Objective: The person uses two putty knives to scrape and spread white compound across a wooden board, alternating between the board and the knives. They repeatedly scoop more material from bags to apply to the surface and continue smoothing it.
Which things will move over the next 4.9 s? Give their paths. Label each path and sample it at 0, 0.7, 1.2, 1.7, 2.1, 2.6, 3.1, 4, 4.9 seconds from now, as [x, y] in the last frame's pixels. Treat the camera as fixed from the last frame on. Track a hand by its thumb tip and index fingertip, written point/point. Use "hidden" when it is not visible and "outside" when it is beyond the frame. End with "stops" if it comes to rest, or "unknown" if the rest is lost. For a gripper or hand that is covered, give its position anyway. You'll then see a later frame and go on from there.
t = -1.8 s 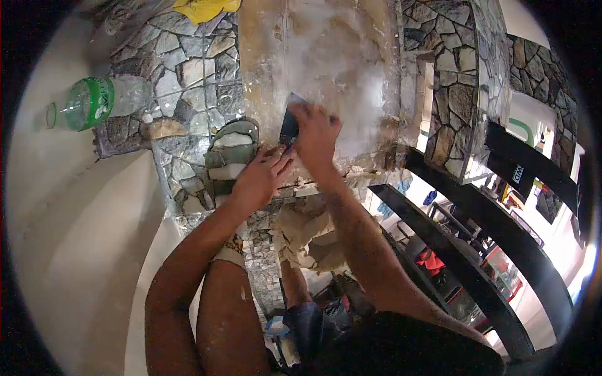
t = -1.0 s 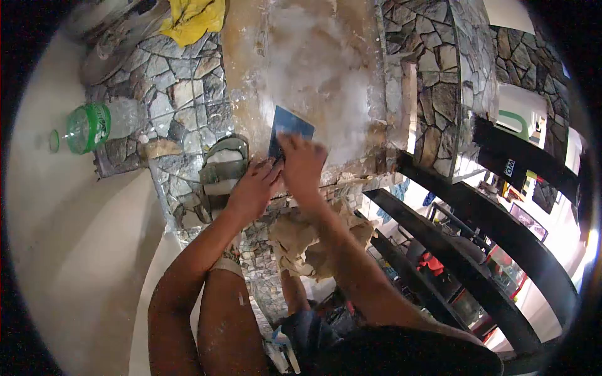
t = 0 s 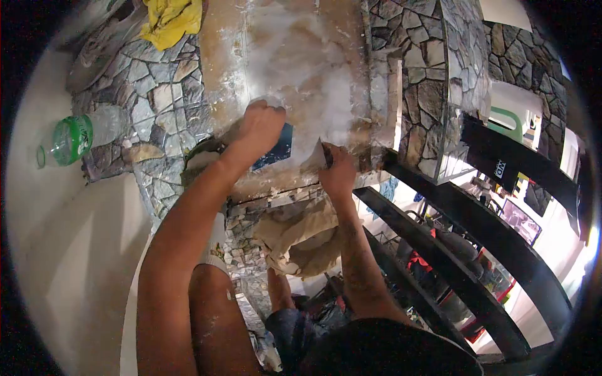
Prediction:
blue steel putty knife: [277, 147] [285, 136] [278, 123] [272, 124] [271, 122] [276, 122] [269, 123] [278, 119] [266, 123]
blue steel putty knife: [326, 153] [328, 154] [326, 156] [284, 138] [286, 134] [286, 151] [289, 131] [283, 143] [280, 132]
left hand: [270, 128]/[275, 117] [275, 139]/[265, 125] [268, 174]/[279, 152] [259, 180]/[270, 150] [259, 180]/[269, 148] [257, 179]/[265, 149] [259, 179]/[268, 150] [254, 177]/[264, 150] [254, 172]/[265, 150]
right hand: [322, 167]/[329, 144] [333, 164]/[332, 147] [328, 168]/[326, 145] [290, 141]/[291, 121] [298, 136]/[295, 110] [279, 165]/[275, 141] [303, 135]/[302, 113] [273, 151]/[272, 132] [286, 132]/[286, 107]

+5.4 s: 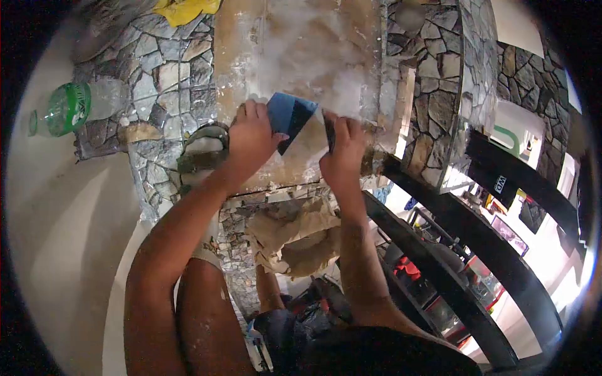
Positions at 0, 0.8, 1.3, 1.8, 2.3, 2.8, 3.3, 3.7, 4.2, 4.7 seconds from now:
blue steel putty knife: [290, 116] [251, 107] [300, 160] [347, 172] [329, 132] [328, 146] [322, 120] [319, 125] [319, 134] [319, 121]
blue steel putty knife: [329, 132] [317, 126] [316, 124] [316, 126] [305, 121] [313, 120] [299, 118] [301, 117] [309, 117] [294, 119]
left hand: [282, 139]/[265, 108] [246, 124]/[237, 118] [287, 194]/[300, 187] [295, 132]/[285, 95] [292, 163]/[306, 143] [285, 161]/[297, 146] [284, 160]/[300, 143] [283, 161]/[298, 143] [283, 161]/[299, 144] [280, 165]/[291, 144]
right hand: [330, 146]/[330, 113] [314, 157]/[308, 125] [312, 176]/[306, 168] [353, 186]/[360, 181] [342, 152]/[339, 137] [317, 158]/[312, 134] [323, 125]/[323, 103] [328, 134]/[328, 110] [320, 148]/[322, 123] [310, 133]/[298, 116]

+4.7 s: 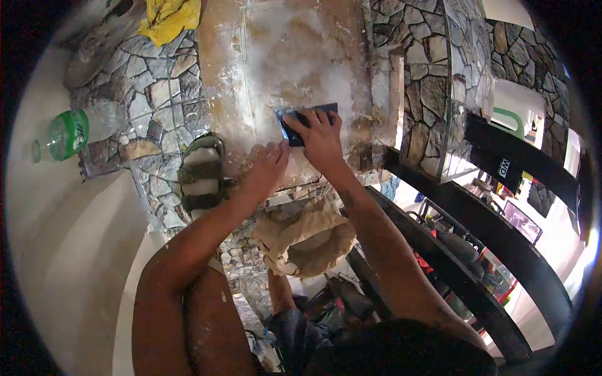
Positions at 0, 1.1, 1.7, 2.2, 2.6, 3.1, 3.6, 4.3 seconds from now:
blue steel putty knife: [309, 121] [298, 125] [346, 145] [319, 152] [292, 160] [275, 130] [270, 134] [337, 150]
blue steel putty knife: [284, 122] [279, 119] [310, 127] [266, 135] [264, 127] [249, 124] [246, 123] [293, 121]
left hand: [276, 168]/[284, 147] [278, 163]/[281, 153] [282, 129]/[277, 106] [277, 193]/[278, 181] [253, 172]/[261, 152] [250, 173]/[259, 153] [251, 170]/[256, 149] [274, 143]/[277, 131]
right hand: [301, 134]/[287, 119] [312, 122]/[298, 101] [346, 163]/[350, 136] [325, 170]/[322, 139] [278, 169]/[271, 149] [273, 133]/[270, 114] [282, 137]/[276, 116] [340, 169]/[340, 140]

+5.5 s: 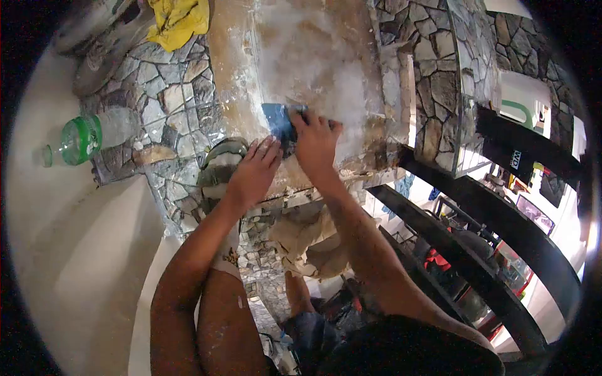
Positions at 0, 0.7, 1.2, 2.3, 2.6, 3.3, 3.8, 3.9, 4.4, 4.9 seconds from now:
blue steel putty knife: [301, 122] [296, 121] [296, 141] [335, 156] [347, 153] [327, 144] [322, 127] [311, 99] [303, 119] [333, 128]
blue steel putty knife: [277, 120] [272, 119] [284, 118] [297, 127] [303, 132] [299, 114] [292, 111] [286, 116] [286, 108] [296, 114]
left hand: [269, 171]/[278, 151] [269, 171]/[274, 154] [264, 175]/[274, 154] [283, 124]/[278, 94] [296, 126]/[283, 107] [282, 170]/[295, 144] [284, 175]/[296, 145] [284, 174]/[295, 145] [281, 171]/[292, 144] [292, 153]/[279, 119]
right hand: [303, 132]/[294, 112] [296, 128]/[289, 105] [289, 155]/[274, 134] [344, 176]/[337, 145] [351, 175]/[350, 141] [320, 157]/[308, 137] [317, 141]/[300, 126] [307, 113]/[291, 98] [297, 120]/[294, 102] [340, 139]/[336, 121]

